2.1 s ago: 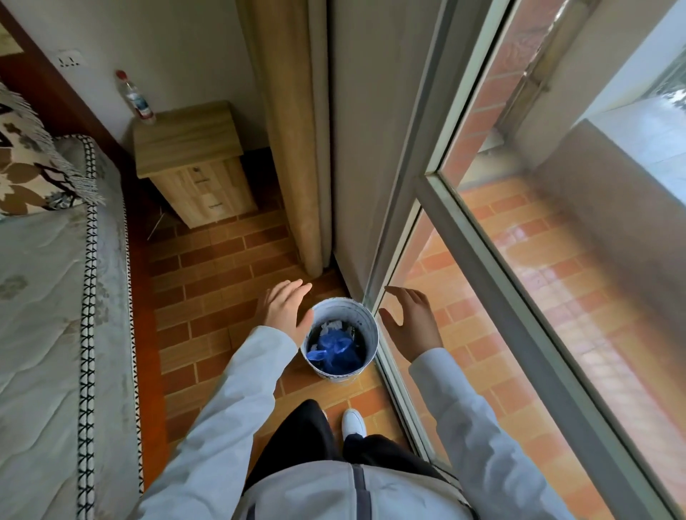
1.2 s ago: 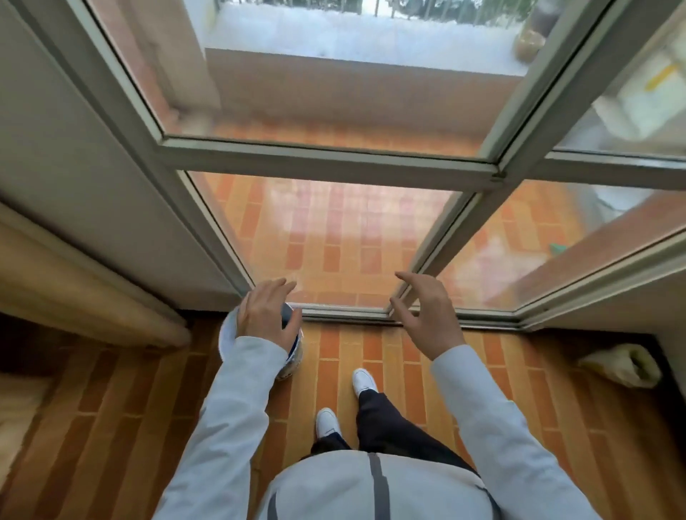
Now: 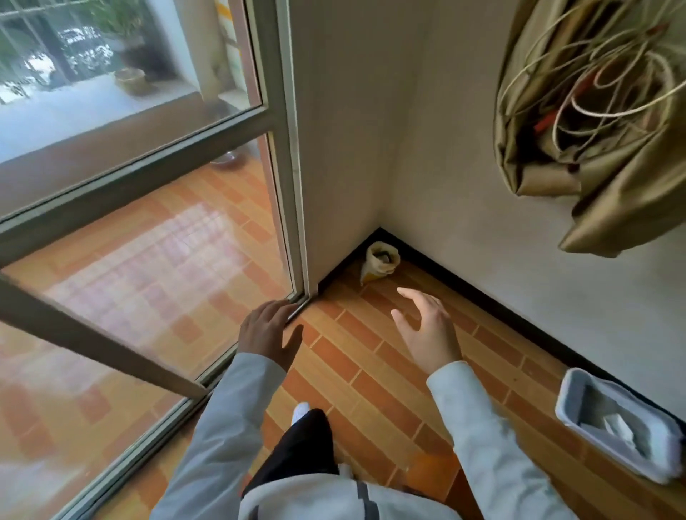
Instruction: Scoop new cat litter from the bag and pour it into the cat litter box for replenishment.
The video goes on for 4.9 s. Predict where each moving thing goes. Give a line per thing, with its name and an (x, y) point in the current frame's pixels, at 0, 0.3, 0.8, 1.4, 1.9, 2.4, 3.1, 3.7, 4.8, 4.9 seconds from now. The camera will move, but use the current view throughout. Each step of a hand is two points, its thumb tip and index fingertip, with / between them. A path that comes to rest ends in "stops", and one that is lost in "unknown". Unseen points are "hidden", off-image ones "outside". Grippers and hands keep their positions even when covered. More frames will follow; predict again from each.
yellow plastic bag of cat litter: (379, 263) (379, 263) (379, 263) (379, 263) (379, 263) (379, 259) (381, 267) (390, 239) (442, 253) (455, 263)
patterned paper cup: (383, 256) (383, 256) (383, 256) (383, 256) (383, 256) (383, 256) (379, 257) (389, 223) (446, 226) (460, 237)
left hand: (296, 330)/(294, 311) (336, 274)/(337, 260) (369, 176)/(369, 174) (379, 171)/(378, 169) (369, 211)/(367, 212) (373, 249)/(365, 254) (366, 255)/(363, 260) (371, 219)/(369, 226) (432, 203)/(423, 212) (450, 212)/(441, 220)
right hand: (397, 310)/(397, 290) (418, 264)/(419, 251) (431, 178)/(433, 171) (435, 176)/(436, 174) (409, 212)/(410, 211) (392, 249)/(396, 244) (398, 257)/(398, 256) (412, 221)/(414, 222) (485, 244)/(489, 245) (501, 257)/(503, 261)

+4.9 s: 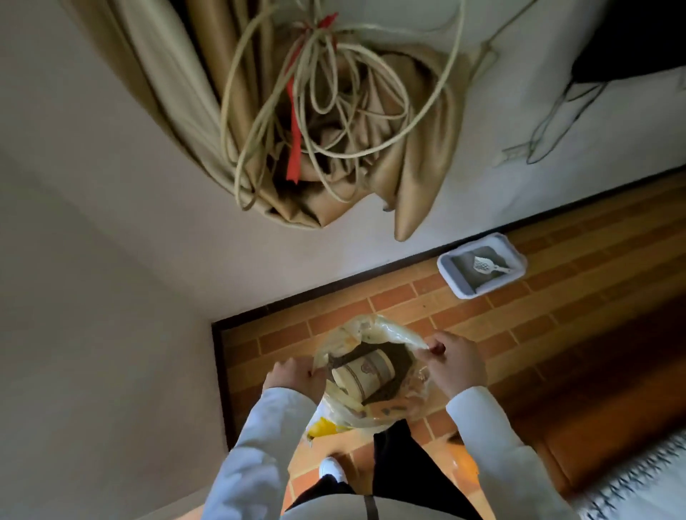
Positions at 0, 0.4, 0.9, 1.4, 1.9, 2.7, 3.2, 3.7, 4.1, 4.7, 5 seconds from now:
yellow plastic bag of cat litter: (369, 374) (482, 326) (542, 243) (531, 187) (531, 175) (471, 237) (433, 276) (435, 280) stops
patterned paper cup: (363, 374) (482, 322) (546, 238) (532, 183) (531, 174) (472, 239) (433, 278) (433, 282) (430, 285) (434, 286) (441, 279)
left hand: (322, 361)/(320, 370) (443, 298)/(433, 311) (503, 225)/(496, 238) (500, 178)/(497, 190) (508, 181)/(513, 190) (462, 253)/(471, 255) (426, 288)/(435, 291) (433, 288)/(433, 297) (439, 289)/(437, 298) stops
right hand: (417, 351)/(426, 358) (532, 309)/(550, 320) (591, 230)/(602, 234) (569, 173)/(572, 176) (549, 157)/(555, 157) (473, 218)/(478, 216) (432, 262)/(435, 260) (434, 270)/(435, 266) (435, 292)/(425, 277) (437, 291)/(432, 281) (446, 279)/(434, 272)

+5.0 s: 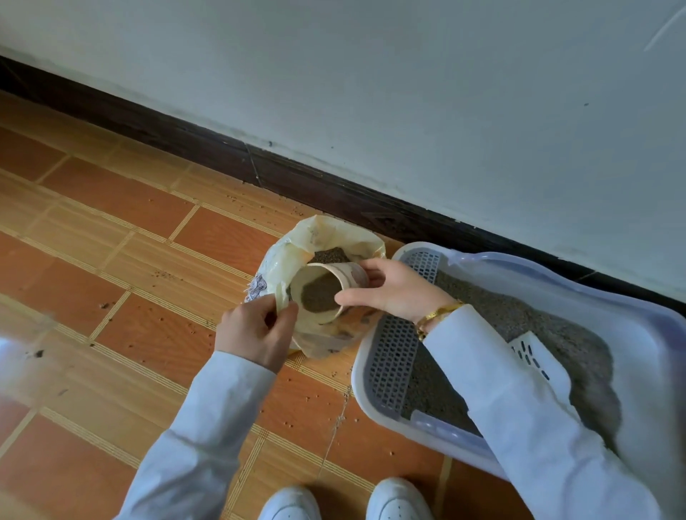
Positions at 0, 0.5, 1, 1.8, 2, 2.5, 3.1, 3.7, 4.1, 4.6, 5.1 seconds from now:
yellow plastic bag of cat litter: (317, 285) (337, 298) (341, 301) (345, 302) (343, 302) (336, 301) (321, 293) (324, 292) (328, 295) (341, 301) (344, 303)
patterned paper cup: (332, 287) (434, 279) (504, 315) (516, 331) (534, 312) (397, 265) (328, 297) (325, 303) (345, 293) (472, 300) (529, 321)
left hand: (293, 305)/(278, 330) (313, 320)/(302, 337) (320, 318)/(303, 336) (324, 320)/(307, 339) (324, 320)/(307, 339) (318, 318)/(305, 345) (304, 311)/(291, 340) (310, 319)/(292, 347) (315, 319)/(298, 348) (324, 319)/(304, 343) (328, 319)/(309, 342)
right hand: (333, 296)/(351, 262) (457, 304)/(450, 269) (489, 334)/(523, 287) (502, 365)/(533, 294) (521, 347)/(561, 278) (386, 312)/(424, 222) (321, 327)/(338, 266) (327, 331)/(328, 279) (348, 315)/(359, 260) (473, 321)/(491, 284) (510, 341)/(540, 306)

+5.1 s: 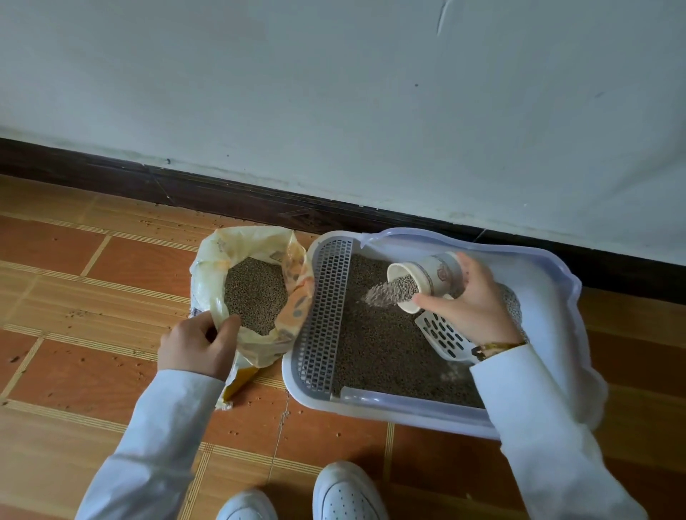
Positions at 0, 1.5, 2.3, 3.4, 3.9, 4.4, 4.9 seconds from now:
yellow plastic bag of cat litter: (253, 299) (228, 298) (228, 294) (244, 301) stops
patterned paper cup: (424, 281) (252, 276) (246, 301) (353, 262) (425, 258) (422, 274) (442, 309)
left hand: (237, 317)/(225, 343) (219, 320)/(207, 354) (220, 322)/(204, 355) (221, 321)/(218, 343) stops
right hand: (410, 301)/(435, 266) (252, 314)/(256, 234) (256, 323)/(248, 280) (357, 274)/(377, 241) (415, 267)/(464, 232) (415, 287)/(450, 243) (437, 333)/(450, 273)

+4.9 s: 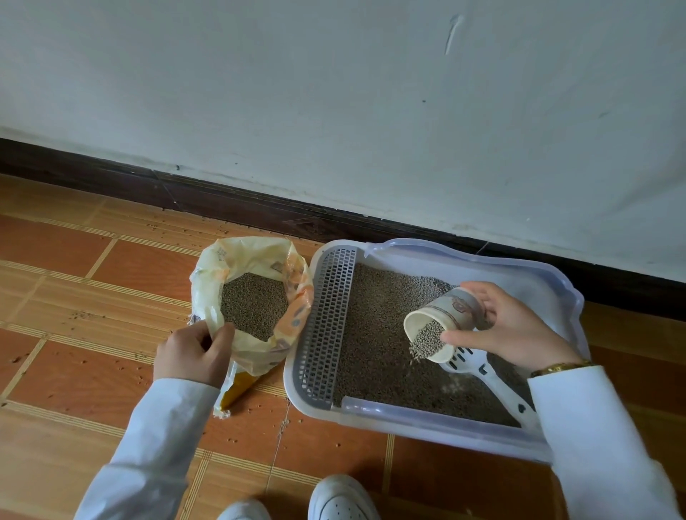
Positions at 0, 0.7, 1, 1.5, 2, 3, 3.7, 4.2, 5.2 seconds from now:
yellow plastic bag of cat litter: (252, 308) (252, 307) (251, 308) (244, 309) (228, 317) (206, 336) (60, 322) hidden hidden
patterned paper cup: (445, 321) (438, 273) (433, 259) (295, 250) (221, 304) (182, 336) outside hidden hidden
left hand: (229, 327)/(219, 353) (229, 326)/(220, 353) (229, 327)/(216, 356) (207, 329)/(204, 357) (170, 340)/(168, 371) (114, 360)/(115, 398) outside unknown
right hand: (440, 345)/(453, 285) (418, 305)/(456, 241) (418, 291)/(457, 225) (285, 277)/(322, 210) (209, 329)/(232, 258) (237, 285)/(246, 293) (71, 212)/(82, 219) unknown

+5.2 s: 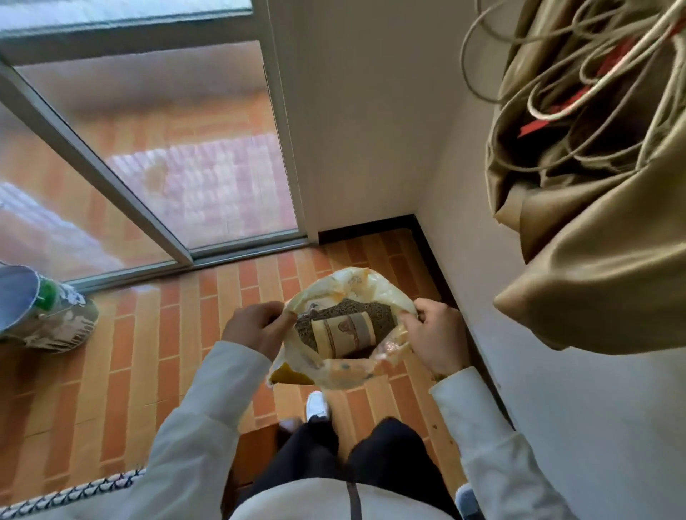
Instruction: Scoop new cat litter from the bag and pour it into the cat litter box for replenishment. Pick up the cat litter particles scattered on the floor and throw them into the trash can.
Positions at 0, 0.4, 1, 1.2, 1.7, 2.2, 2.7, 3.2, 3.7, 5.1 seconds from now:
yellow plastic bag of cat litter: (345, 329) (332, 239) (363, 206) (373, 213) (388, 235) (388, 238) stops
patterned paper cup: (343, 333) (329, 242) (358, 207) (369, 214) (386, 234) (387, 239) stops
left hand: (293, 312)/(295, 326) (292, 205)/(293, 223) (337, 187)/(337, 195) (350, 196)/(350, 202) (372, 221)/(371, 226) (375, 226)/(374, 231) (372, 211)/(372, 209) (356, 166)/(360, 161) (334, 120)/(344, 116) (474, 386)/(494, 398)
right hand: (402, 311)/(412, 328) (369, 212)/(373, 218) (385, 186)/(387, 191) (394, 197)/(396, 200) (407, 225)/(407, 227) (407, 231)/(408, 234) (403, 214)/(409, 213) (392, 170)/(401, 172) (377, 139)/(391, 136) outside

